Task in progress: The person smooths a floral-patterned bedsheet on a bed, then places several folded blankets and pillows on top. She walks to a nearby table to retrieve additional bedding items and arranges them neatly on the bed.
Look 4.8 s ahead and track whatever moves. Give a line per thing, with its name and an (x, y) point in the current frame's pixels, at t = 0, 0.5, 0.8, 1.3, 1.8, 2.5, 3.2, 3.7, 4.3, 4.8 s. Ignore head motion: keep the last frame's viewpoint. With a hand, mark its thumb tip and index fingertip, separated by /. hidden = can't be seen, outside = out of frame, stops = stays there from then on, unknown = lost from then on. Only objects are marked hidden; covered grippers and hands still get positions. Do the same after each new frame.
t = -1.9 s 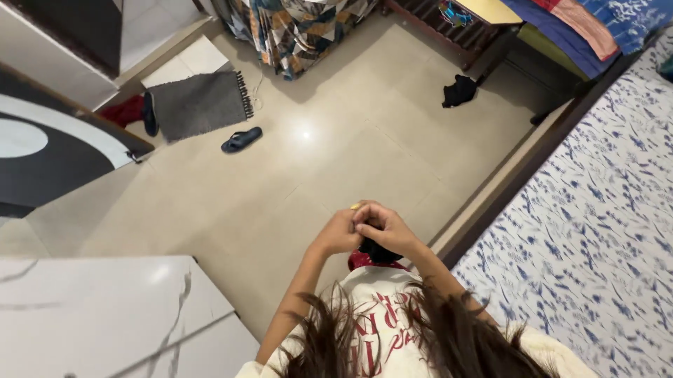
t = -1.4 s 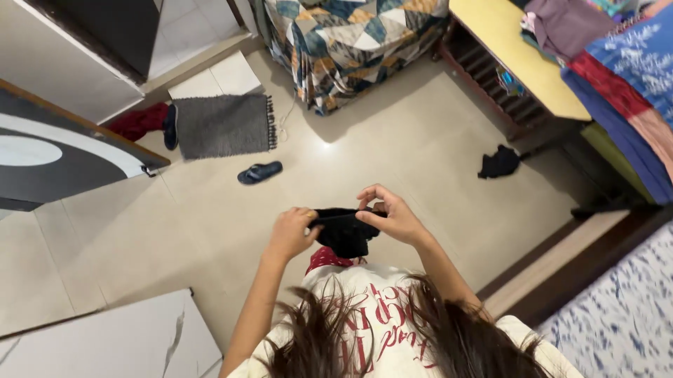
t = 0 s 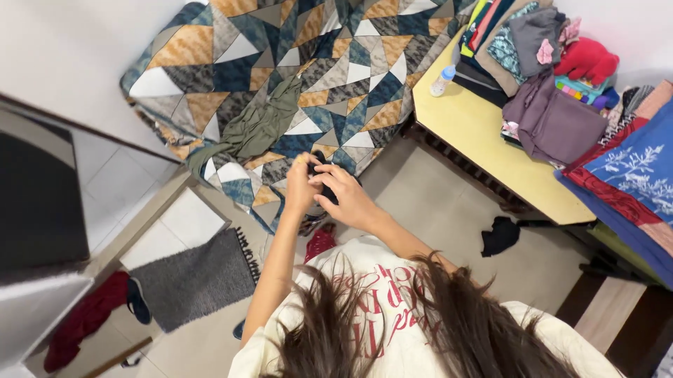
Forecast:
black garment: (324, 181) (255, 124) (252, 124) (252, 124) (252, 124) hidden hidden hidden hidden hidden
blue pillow with white leaf print: (636, 168) (636, 168) (636, 168) (636, 168) (636, 168) (636, 168) outside outside (600, 375) outside
left hand: (317, 177)/(315, 166) (215, 116)/(197, 104) (275, 111)/(272, 102) (411, 136)/(415, 126) (528, 201)/(533, 191) (535, 165)/(528, 160) (579, 165)/(561, 164) outside (609, 305)/(603, 311) outside
right hand: (318, 198)/(315, 181) (309, 153)/(308, 141) (358, 158)/(363, 145) (509, 249)/(516, 243) (638, 327)/(644, 323) outside (668, 253)/(665, 253) outside/(645, 275) outside outside

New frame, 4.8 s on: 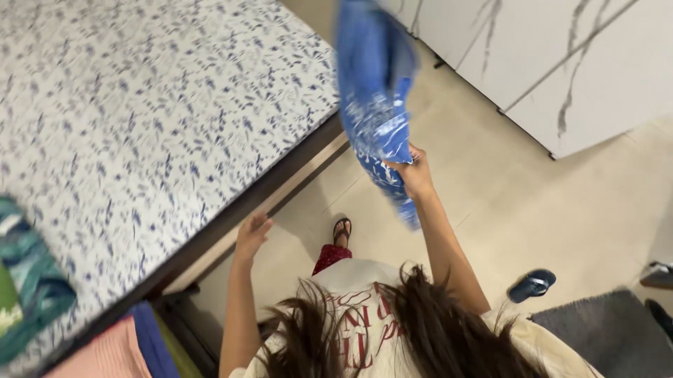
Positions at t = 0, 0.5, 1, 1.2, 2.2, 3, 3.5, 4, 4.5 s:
blue pillow with white leaf print: (376, 105) (378, 136) (456, 77) (469, 81) outside outside outside outside outside
left hand: (268, 225)/(263, 216) (312, 108)/(307, 101) (378, 37)/(368, 54) (383, 63)/(375, 73) outside outside outside outside outside
right hand: (382, 163)/(385, 150) (456, 125)/(460, 113) (549, 54)/(548, 52) (565, 45)/(565, 42) outside outside outside outside outside

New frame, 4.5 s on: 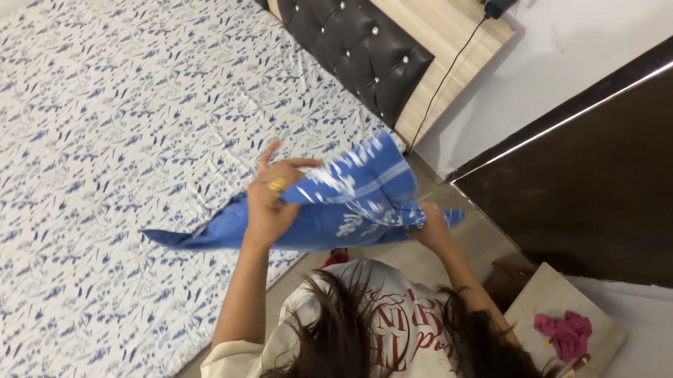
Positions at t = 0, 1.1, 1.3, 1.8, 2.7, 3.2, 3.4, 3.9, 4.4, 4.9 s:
blue pillow with white leaf print: (321, 210) (324, 79) (305, 82) (297, 106) (301, 102) (304, 109) (310, 114) (310, 114) (310, 114) hidden
left hand: (305, 184)/(308, 187) (300, 76)/(296, 77) (317, 82)/(312, 82) (327, 106)/(321, 108) (327, 119)/(322, 121) (301, 151)/(296, 152) (273, 190)/(268, 190) outside outside outside
right hand: (403, 227)/(406, 212) (342, 39)/(342, 43) (342, 38)/(349, 34) (347, 134)/(352, 139) (363, 105)/(362, 114) (361, 119)/(363, 126) (338, 129)/(338, 134) (243, 255)/(240, 258) (91, 358)/(85, 363) outside

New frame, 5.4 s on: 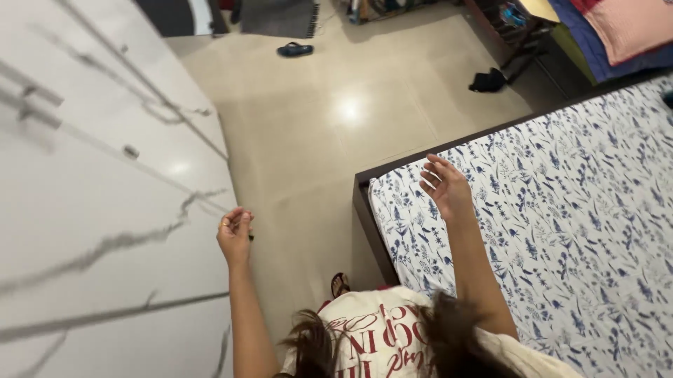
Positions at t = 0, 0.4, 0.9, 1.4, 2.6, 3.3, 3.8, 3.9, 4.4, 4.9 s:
pink and red patchwork pillow: (626, 21) (626, 21) (626, 21) (626, 21) (626, 21) (626, 21) (599, 9) (598, 11) (607, 6) outside
left hand: (246, 212)/(241, 209) (258, 127)/(256, 126) (272, 29)/(271, 29) outside outside outside outside outside outside outside/(568, 1)
right hand: (438, 166)/(430, 158) (431, 114)/(428, 108) (418, 15)/(415, 12) (484, 25)/(487, 21) (627, 2)/(634, 5) (644, 36)/(652, 41) (610, 69)/(616, 78) (608, 69)/(619, 81) (603, 67)/(598, 86) (632, 7)/(620, 22)

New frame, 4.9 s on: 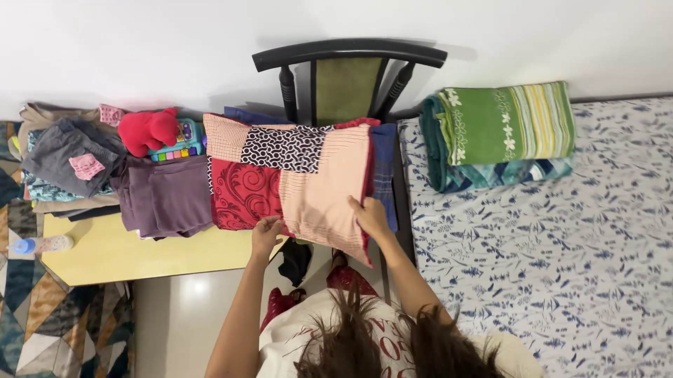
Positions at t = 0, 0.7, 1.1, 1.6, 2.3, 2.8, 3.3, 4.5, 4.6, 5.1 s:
pink and red patchwork pillow: (289, 184) (277, 235) (347, 288) outside outside outside outside outside outside outside
left hand: (278, 222)/(278, 218) (243, 257)/(267, 264) (283, 268)/(308, 271) (414, 368)/(421, 376) outside outside outside outside outside outside
right hand: (348, 199)/(356, 210) (268, 282)/(270, 279) outside/(366, 375) outside outside outside outside outside outside outside

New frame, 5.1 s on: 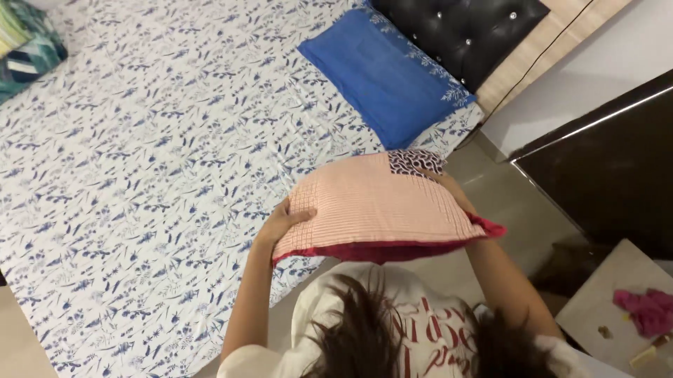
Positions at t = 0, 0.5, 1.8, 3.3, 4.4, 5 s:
blue pillow with white leaf print: (385, 76) (385, 76) (379, 62) outside outside outside
pink and red patchwork pillow: (373, 208) (317, 83) (272, 143) stops
left hand: (312, 211)/(305, 195) (284, 150)/(264, 133) (417, 138)/(403, 144) outside outside outside
right hand: (423, 171)/(416, 165) (380, 100)/(372, 87) (442, 64)/(436, 77) outside (315, 7)/outside outside

